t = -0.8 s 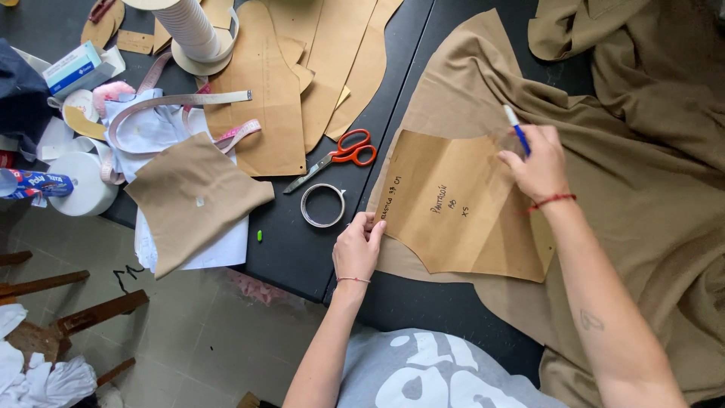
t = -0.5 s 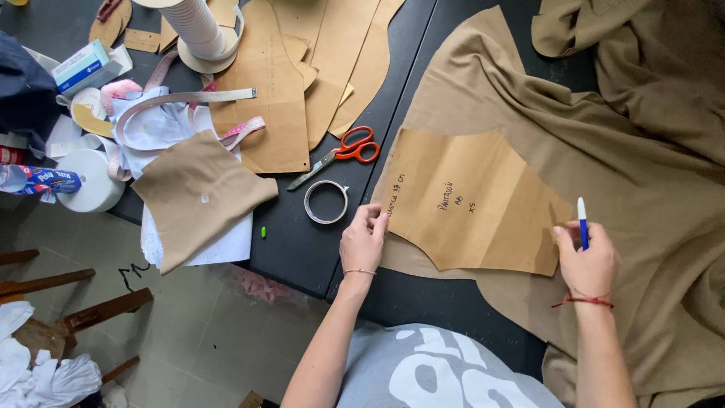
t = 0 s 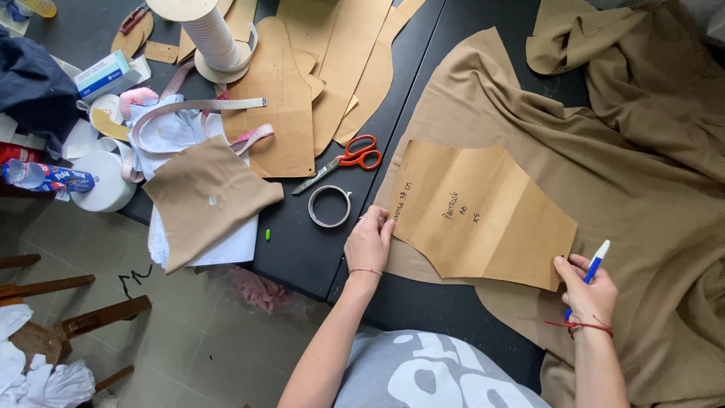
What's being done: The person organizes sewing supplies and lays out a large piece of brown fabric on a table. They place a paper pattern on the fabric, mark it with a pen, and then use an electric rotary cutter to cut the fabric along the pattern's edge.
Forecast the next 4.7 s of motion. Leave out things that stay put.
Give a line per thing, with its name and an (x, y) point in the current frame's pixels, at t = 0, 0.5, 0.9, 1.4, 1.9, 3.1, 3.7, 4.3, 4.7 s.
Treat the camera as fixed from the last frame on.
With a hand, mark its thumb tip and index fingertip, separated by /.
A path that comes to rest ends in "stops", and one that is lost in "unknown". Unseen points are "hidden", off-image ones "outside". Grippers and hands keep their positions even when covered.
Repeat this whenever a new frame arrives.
blue and white pen: (591, 270) (588, 261) (586, 264) (584, 240) (412, 193) (441, 110) (488, 141) (555, 142) (554, 169)
left hand: (391, 222)/(386, 219) (450, 201)/(441, 167) (492, 241)/(485, 195) (504, 248)/(489, 192) (487, 239)/(473, 196) (496, 241)/(484, 190) (499, 239)/(488, 187) (501, 237)/(492, 182) (507, 236)/(510, 191)
right hand: (561, 257)/(571, 257) (554, 260)/(567, 260) (550, 261)/(567, 260) (575, 226)/(555, 226) (403, 202)/(403, 205) (426, 121)/(426, 117) (470, 140)/(468, 136) (537, 139)/(538, 137) (542, 162)/(543, 157)

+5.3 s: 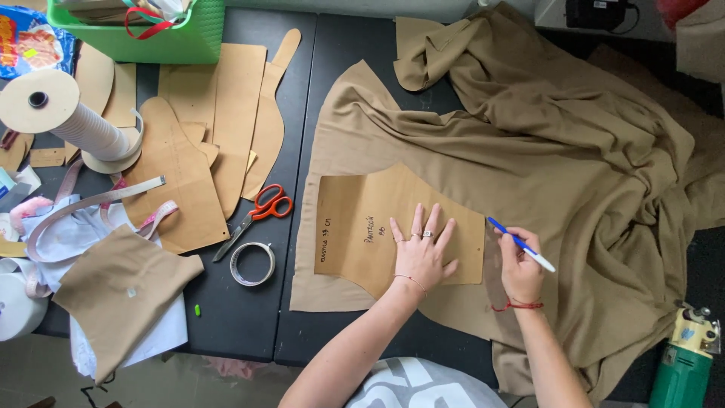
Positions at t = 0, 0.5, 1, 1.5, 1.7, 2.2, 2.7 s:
blue and white pen: (521, 244) (503, 327) (413, 292) (499, 275) (519, 280) (340, 278) (415, 318)
left hand: (451, 263)/(452, 221) (470, 273)/(462, 223) (382, 283)/(386, 268) (383, 291)/(399, 274) (379, 288)/(394, 273) (307, 261)/(318, 261) (308, 262)/(316, 256)
right hand: (506, 233)/(509, 229) (496, 310)/(494, 303) (403, 300)/(399, 294) (478, 281)/(477, 275) (501, 279)/(501, 276) (327, 280)/(324, 276) (399, 310)/(395, 311)

